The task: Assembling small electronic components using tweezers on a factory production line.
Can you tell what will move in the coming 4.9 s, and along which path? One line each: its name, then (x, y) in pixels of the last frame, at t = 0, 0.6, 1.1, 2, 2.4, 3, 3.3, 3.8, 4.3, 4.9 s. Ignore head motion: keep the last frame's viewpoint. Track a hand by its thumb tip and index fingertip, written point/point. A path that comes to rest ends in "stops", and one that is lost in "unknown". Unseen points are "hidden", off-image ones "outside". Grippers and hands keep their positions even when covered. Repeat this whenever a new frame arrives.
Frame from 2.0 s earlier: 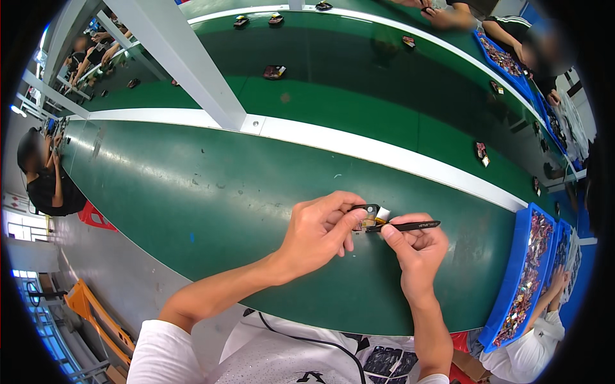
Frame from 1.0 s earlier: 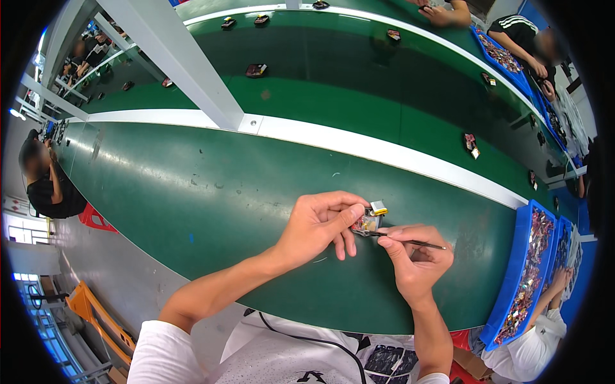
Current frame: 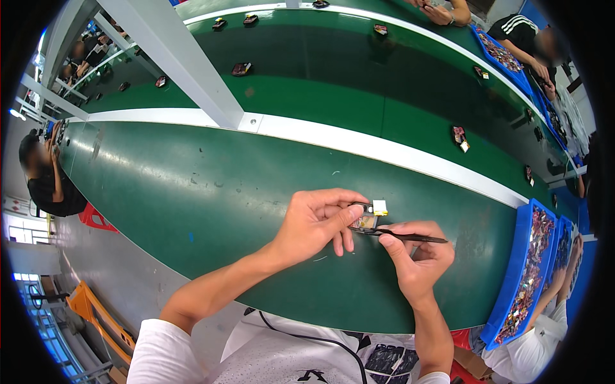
black tweezers: (404, 236) (404, 243) (396, 256) (406, 238) (417, 220) (405, 226) (403, 230) (411, 229) stops
small black electronic module with battery: (367, 217) (366, 220) (364, 219) (365, 197) (321, 76) (308, 75) stops
small black electronic module with battery: (460, 138) (460, 138) (460, 138) (460, 138) (460, 138) (439, 130) (440, 137) (382, 216) stops
left hand: (358, 210)/(367, 203) (359, 212)/(367, 205) (362, 222)/(365, 211) (373, 198)/(373, 192) (330, 70)/(323, 61) (409, 108)/(407, 101) (399, 115)/(394, 114) (355, 199)/(357, 195) (360, 210)/(361, 201) (363, 213)/(364, 202)
right hand: (383, 233)/(396, 230) (378, 238)/(388, 236) (371, 241)/(373, 243) (383, 226)/(390, 228) (400, 214)/(412, 211) (389, 220)/(401, 220) (387, 223)/(399, 222) stops

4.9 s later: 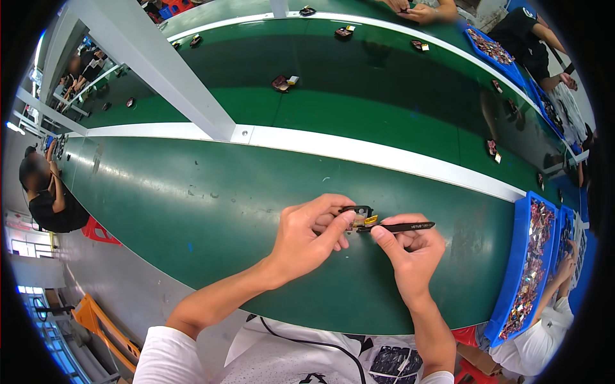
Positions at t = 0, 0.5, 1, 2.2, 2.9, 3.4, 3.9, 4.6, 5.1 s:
black tweezers: (396, 228) (396, 226) (402, 241) (396, 240) (393, 244) (393, 250) (387, 253) (391, 239) (375, 247)
small black electronic module with battery: (359, 219) (361, 220) (364, 223) (360, 223) (358, 223) (357, 224) (354, 223) (349, 178) (268, 86)
right hand: (377, 228)/(386, 222) (378, 226)/(384, 223) (378, 236)/(388, 236) (373, 236)/(382, 234) (367, 240)/(376, 236) (368, 240)/(373, 242) (362, 243)/(369, 245) (369, 233)/(380, 231) (361, 238)/(371, 238)

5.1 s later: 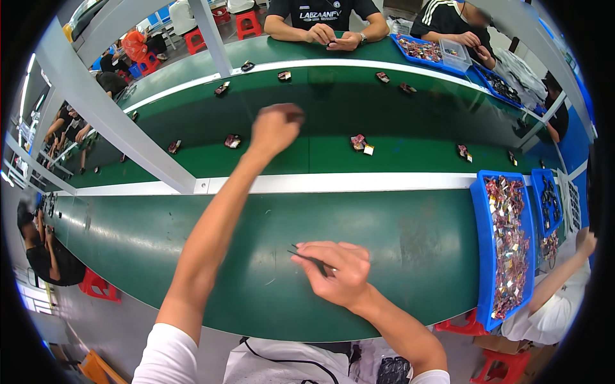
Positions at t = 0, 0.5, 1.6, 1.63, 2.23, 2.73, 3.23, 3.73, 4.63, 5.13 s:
black tweezers: (313, 259) (316, 258) (334, 241) (333, 241) (336, 238) (340, 242) (339, 251) (336, 251) (330, 251) (329, 260)
small black electronic module with battery: (361, 144) (351, 148) (289, 239) (289, 239) (292, 238) (296, 241) (296, 239) (294, 239) (293, 237) (297, 242)
left hand: (296, 117)/(298, 112) (347, 139)/(341, 142) (292, 238)/(294, 233) (292, 238)/(294, 232) (296, 240)/(297, 232) (294, 235)/(303, 235) (293, 237)/(301, 232) (291, 235)/(299, 230) (288, 236)/(295, 229) (296, 244)/(300, 235)
right hand: (300, 254)/(305, 251) (303, 254)/(308, 251) (319, 245)/(327, 239) (319, 244)/(327, 239) (321, 242)/(326, 238) (321, 245)/(328, 241) (317, 251)/(325, 249) unknown

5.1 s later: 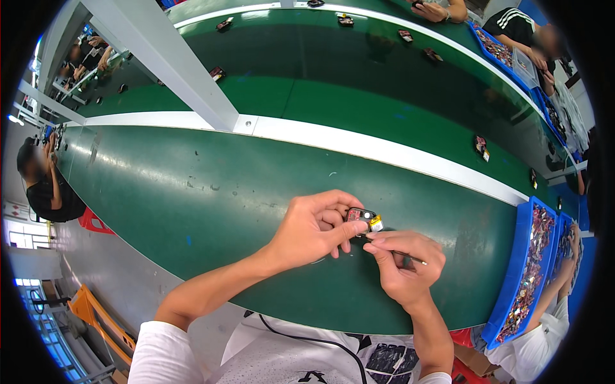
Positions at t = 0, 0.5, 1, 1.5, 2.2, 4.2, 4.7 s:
black tweezers: (396, 252) (383, 257) (379, 241) (370, 242) (382, 245) (407, 223) (405, 223)
small black electronic module with battery: (363, 222) (359, 227) (350, 89) (240, 81) stops
small black electronic module with battery: (481, 148) (481, 148) (481, 148) (471, 143) (409, 171) (373, 220) (373, 218)
left hand: (358, 221)/(361, 211) (352, 222)/(350, 213) (322, 78)/(311, 71) (457, 130)/(456, 122) (379, 152)/(377, 151) (362, 213)/(364, 207) (361, 215)/(364, 206)
right hand: (372, 241)/(379, 243) (364, 243)/(365, 245) (365, 230)/(374, 231) (356, 235)/(364, 236) (362, 241)/(375, 237) (387, 225)/(395, 221) (387, 222)/(394, 219)

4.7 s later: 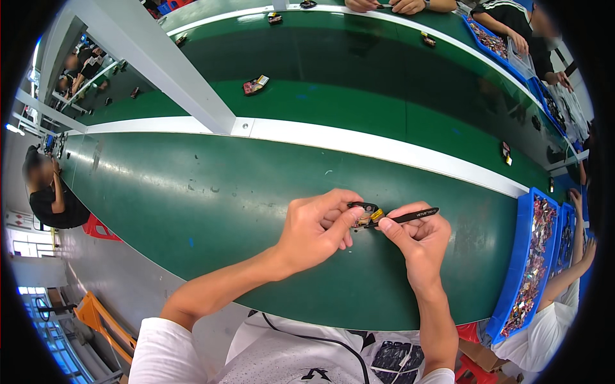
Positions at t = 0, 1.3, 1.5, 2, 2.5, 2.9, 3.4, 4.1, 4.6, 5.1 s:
black tweezers: (402, 219) (410, 232) (409, 230) (403, 235) (400, 240) (394, 245) (400, 238) (393, 244) (391, 219) (375, 228)
small black electronic module with battery: (366, 215) (367, 214) (368, 216) (365, 214) (362, 208) (362, 211) (368, 215) (361, 216) (296, 84) (283, 84)
left hand: (356, 212)/(360, 203) (356, 202)/(366, 198) (357, 204)/(367, 200) (354, 204)/(364, 198) (351, 202)/(359, 194) (352, 203)/(360, 195) (357, 210)/(365, 199) (354, 215)/(359, 201) (301, 82)/(297, 82) (446, 111)/(445, 110)
right hand: (384, 219)/(390, 215) (382, 228)/(392, 228) (382, 227)/(392, 226) (378, 231)/(389, 227) (376, 235)/(387, 232) (370, 234)/(378, 234) (377, 232)/(384, 232) (371, 233)/(375, 234) (376, 214)/(387, 210) (363, 222)/(372, 222)

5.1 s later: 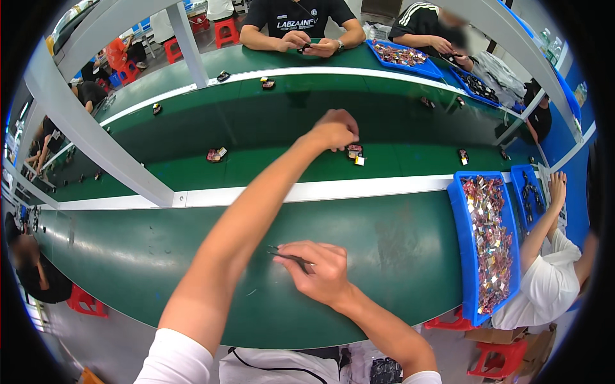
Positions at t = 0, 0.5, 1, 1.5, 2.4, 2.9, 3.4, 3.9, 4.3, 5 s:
black tweezers: (291, 258) (298, 254) (310, 248) (311, 249) (312, 246) (316, 251) (317, 256) (311, 256) (310, 258) (305, 273)
small black electronic module with battery: (356, 154) (330, 160) (262, 244) (262, 244) (267, 245) stops
left hand: (350, 139)/(351, 138) (324, 154)/(322, 155) (264, 240)/(270, 232) (268, 245)/(272, 236) (272, 250)/(276, 238) (269, 247)/(281, 239) (268, 247)/(280, 240) (268, 247)/(278, 239) (267, 247)/(277, 239) (273, 253)/(277, 240)
right hand: (280, 256)/(285, 254) (283, 255)/(290, 250) (297, 253)/(303, 245) (299, 252)/(305, 246) (297, 251)/(302, 247) (297, 255)/(305, 251) (294, 260)/(300, 257) (293, 260)/(300, 255) (290, 261)/(295, 255) (286, 266)/(285, 266)

